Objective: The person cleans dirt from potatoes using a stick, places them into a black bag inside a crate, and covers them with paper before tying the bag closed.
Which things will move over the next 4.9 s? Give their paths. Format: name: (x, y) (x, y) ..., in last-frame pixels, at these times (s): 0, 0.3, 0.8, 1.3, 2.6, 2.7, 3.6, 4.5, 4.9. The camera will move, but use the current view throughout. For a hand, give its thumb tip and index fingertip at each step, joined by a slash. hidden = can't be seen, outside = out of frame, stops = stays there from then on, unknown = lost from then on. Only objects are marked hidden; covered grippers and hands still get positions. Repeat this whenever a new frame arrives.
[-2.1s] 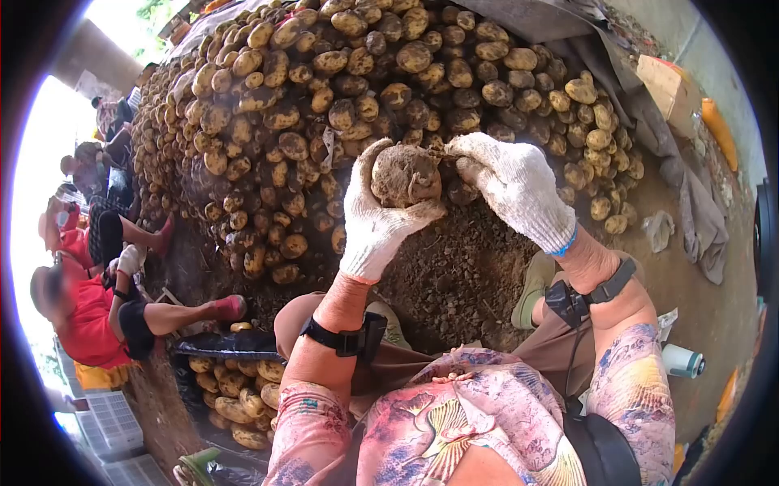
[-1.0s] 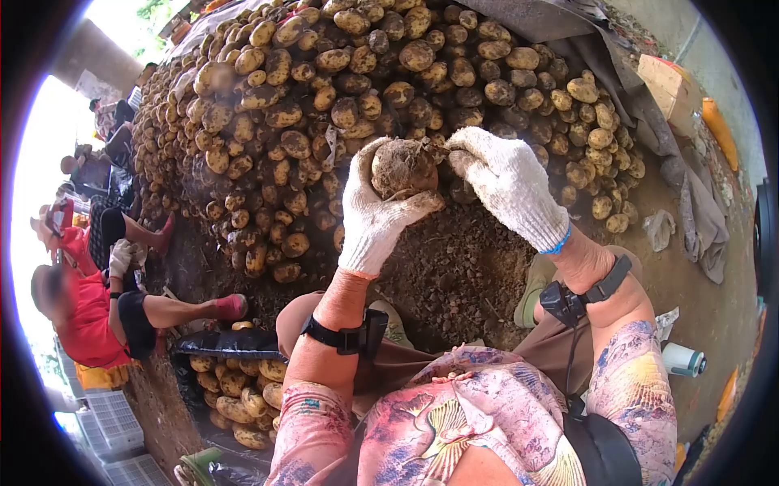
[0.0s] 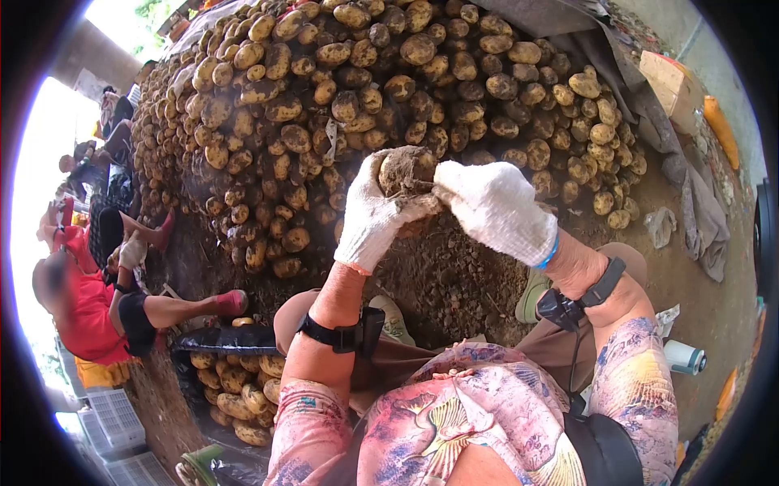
large mud-caked oval potato: (408, 174) (410, 168) (410, 177) (414, 186) (395, 181) (394, 176) (419, 181) (395, 180) (398, 189)
thin wooden stick: (426, 183) (443, 149) (428, 207) (452, 158) (425, 135) (420, 143) (440, 153) (530, 187) (413, 157)
left hand: (438, 201)/(408, 153) (441, 199)/(397, 142) (441, 212)/(405, 155) (445, 220)/(402, 158) (430, 209)/(378, 149) (427, 204)/(373, 146) (438, 207)/(399, 147) (426, 204)/(381, 158) (410, 205)/(393, 164)
right hand: (448, 193)/(447, 184) (455, 157)/(457, 148) (444, 211)/(445, 202) (463, 171)/(465, 162) (437, 151)/(441, 145) (434, 154)/(438, 147) (458, 166)/(458, 154) (428, 192)/(428, 185) (423, 169)/(428, 161)

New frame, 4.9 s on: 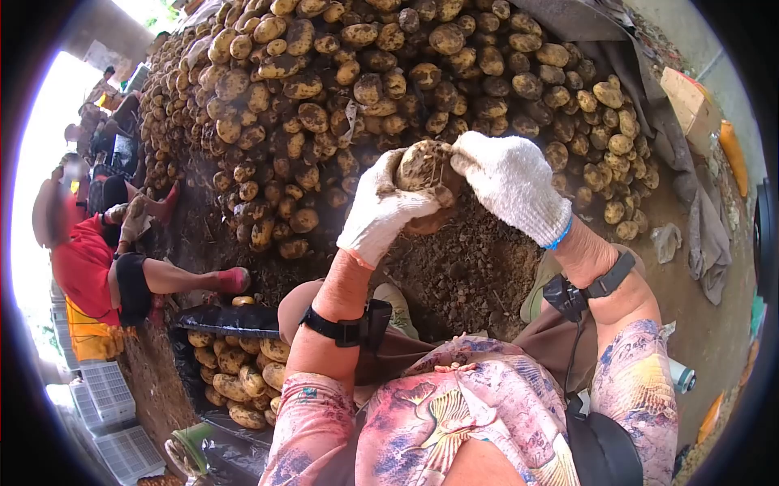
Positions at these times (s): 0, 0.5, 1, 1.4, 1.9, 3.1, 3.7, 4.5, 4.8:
large mud-caked oval potato: (427, 180) (430, 185) (420, 181) (415, 185) (414, 166) (391, 159) (405, 159) (408, 169) (405, 165)
thin wooden stick: (447, 149) (448, 147) (440, 149) (411, 188) hidden hidden (444, 119) (429, 163) (410, 216)
left hand: (439, 198)/(423, 154) (392, 154)/(423, 149) (380, 155)/(398, 148) (378, 158)/(392, 152) (384, 157)/(398, 152) (339, 144)/(381, 124) (358, 137)/(401, 125) (368, 144)/(402, 138) (363, 142)/(401, 134)
right hand: (457, 163)/(461, 155) (466, 160)/(468, 153) (452, 156)/(459, 145) (434, 193)/(435, 184) (433, 188)/(425, 182) (433, 180)/(428, 170) (464, 131)/(469, 127) (447, 175)/(455, 169) (434, 226)/(439, 219)

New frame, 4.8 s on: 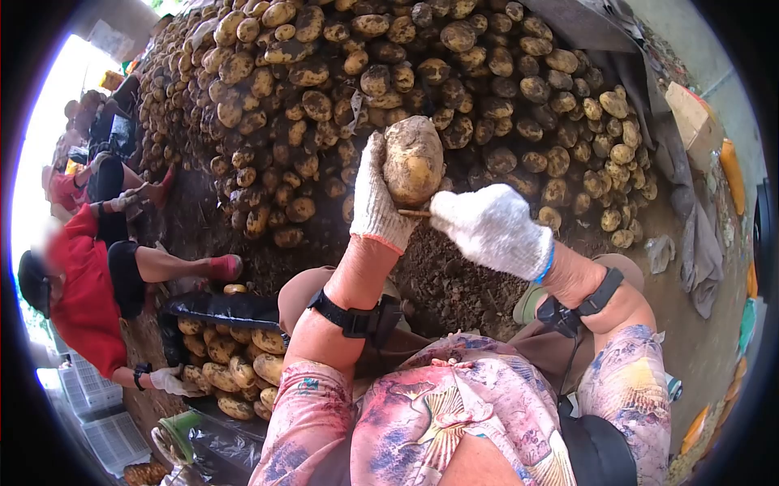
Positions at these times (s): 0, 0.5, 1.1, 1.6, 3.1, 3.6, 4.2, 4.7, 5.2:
large mud-caked oval potato: (413, 160) (436, 156) (453, 153) (452, 153) (437, 155) (438, 160) (516, 153) (200, 386) (227, 422)
thin wooden stick: (416, 213) (422, 197) (477, 138) (479, 130) (465, 139) (481, 165) (471, 156) (465, 151) (444, 170)
left hand: (372, 134)/(411, 128) (392, 141)/(421, 130) (442, 143)/(453, 123) (481, 192)/(435, 125) (463, 192)/(416, 118) (459, 191)/(407, 129) (477, 211)/(473, 160) (199, 363)/(194, 329) (240, 398)/(237, 406)
right hand: (440, 224)/(446, 217) (449, 210)/(460, 202) (483, 151)/(483, 154) (491, 146)/(503, 144) (477, 159)/(475, 140) (481, 167)/(471, 130) (510, 138)/(500, 117) (476, 163)/(472, 150) (451, 176)/(450, 169)

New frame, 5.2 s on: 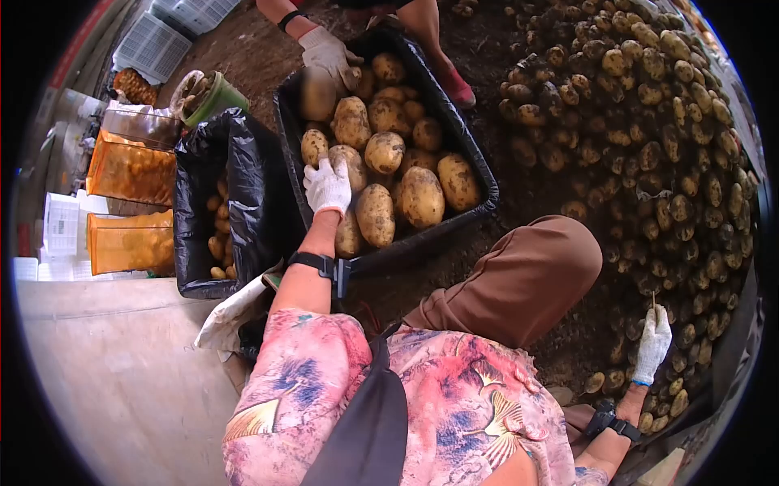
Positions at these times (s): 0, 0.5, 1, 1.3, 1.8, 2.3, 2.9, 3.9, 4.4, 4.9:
thin wooden stick: (654, 303) (644, 297) (640, 304) (636, 307) (625, 317) (587, 334) (626, 363) (622, 358) (619, 353) (703, 351)
long yellow potato with dirt patches: hidden hidden hidden hidden (622, 352) (622, 352) (622, 352) (620, 344) (662, 336) (683, 306)
left hand: (339, 158)/(320, 156) (359, 151)/(345, 137) (408, 150)/(399, 129) (406, 140)/(388, 128) (400, 141)/(382, 127) (522, 122)/(516, 105) (683, 299)/(671, 300) (689, 294)/(681, 298) (684, 300)/(672, 295) (702, 265)/(700, 292)
right hand: (653, 311)/(653, 306) (646, 306)/(648, 302) (640, 313)/(642, 308) (636, 314)/(637, 312) (623, 326)/(623, 329) (586, 341)/(586, 338) (619, 366)/(624, 367) (612, 335)/(612, 360) (656, 362)/(655, 340) (696, 360)/(702, 355)

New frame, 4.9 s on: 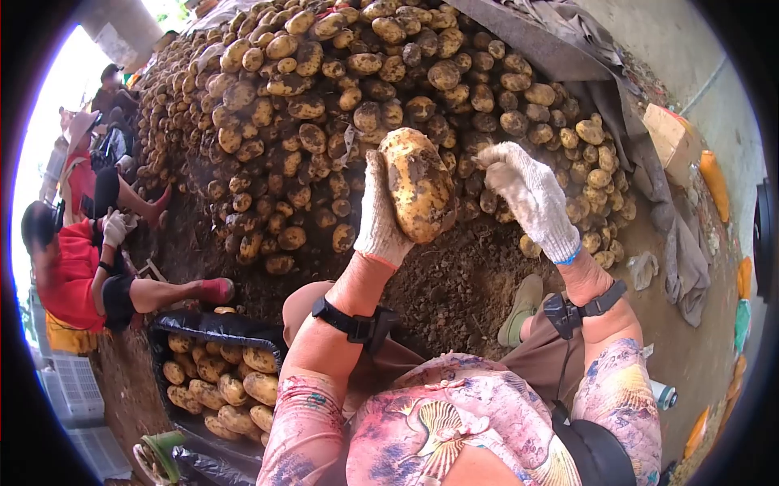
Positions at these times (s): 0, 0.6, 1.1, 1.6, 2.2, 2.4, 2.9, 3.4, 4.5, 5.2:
thin wooden stick: (480, 160) (461, 155) (457, 160) (456, 160) (436, 194) (452, 173) (456, 167) (449, 181) (447, 160) (479, 253)
long yellow potato with dirt patches: (417, 185) (426, 167) (419, 171) (424, 182) (420, 194) (427, 199) (427, 192) (412, 186) (416, 184) (446, 190)
left hand: (369, 154)/(416, 148) (448, 178)/(412, 137) (426, 155)/(412, 140) (380, 148)/(422, 144) (389, 157)/(421, 154) (397, 161)/(426, 159) (398, 153)/(426, 155) (368, 153)/(408, 147) (378, 155)/(406, 156) (460, 187)/(438, 157)
right hand: (486, 177)/(489, 158) (475, 169)/(471, 158) (469, 169)/(466, 164) (468, 171)/(469, 165) (450, 204)/(456, 202) (459, 183)/(467, 181) (461, 180)/(471, 178) (458, 190)/(463, 187) (448, 177)/(453, 169) (476, 178)/(453, 175)

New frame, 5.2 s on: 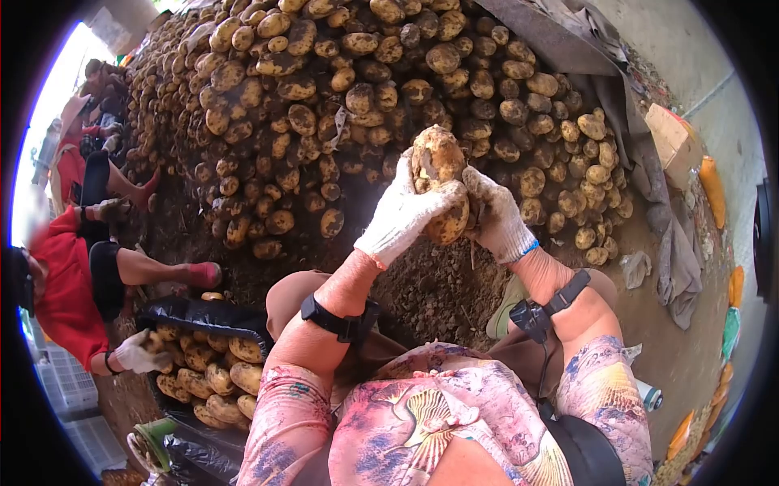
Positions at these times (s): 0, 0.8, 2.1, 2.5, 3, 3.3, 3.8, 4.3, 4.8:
thin wooden stick: (472, 250) hidden (447, 182) (473, 152) (448, 183) (468, 154) (483, 161) (476, 164) (465, 169)
long yellow potato with dirt patches: (439, 182) (442, 190) (430, 188) (434, 183) (429, 179) (431, 185) (438, 194) (445, 212) (431, 208)
left hand: (455, 181)/(433, 146) (402, 154)/(444, 157) (436, 183)/(416, 152) (415, 169)/(417, 146) (424, 170)/(416, 145) (427, 173)/(419, 145) (439, 210)/(431, 149) (446, 210)/(450, 167) (441, 219)/(433, 165)
right hand: (473, 171)/(449, 165) (461, 163)/(433, 168) (455, 191)/(465, 189) (480, 164)/(486, 161) (461, 190)/(467, 185) (474, 165)/(485, 163) (497, 170)/(500, 159) (492, 175)/(492, 164) (477, 178)/(480, 167)

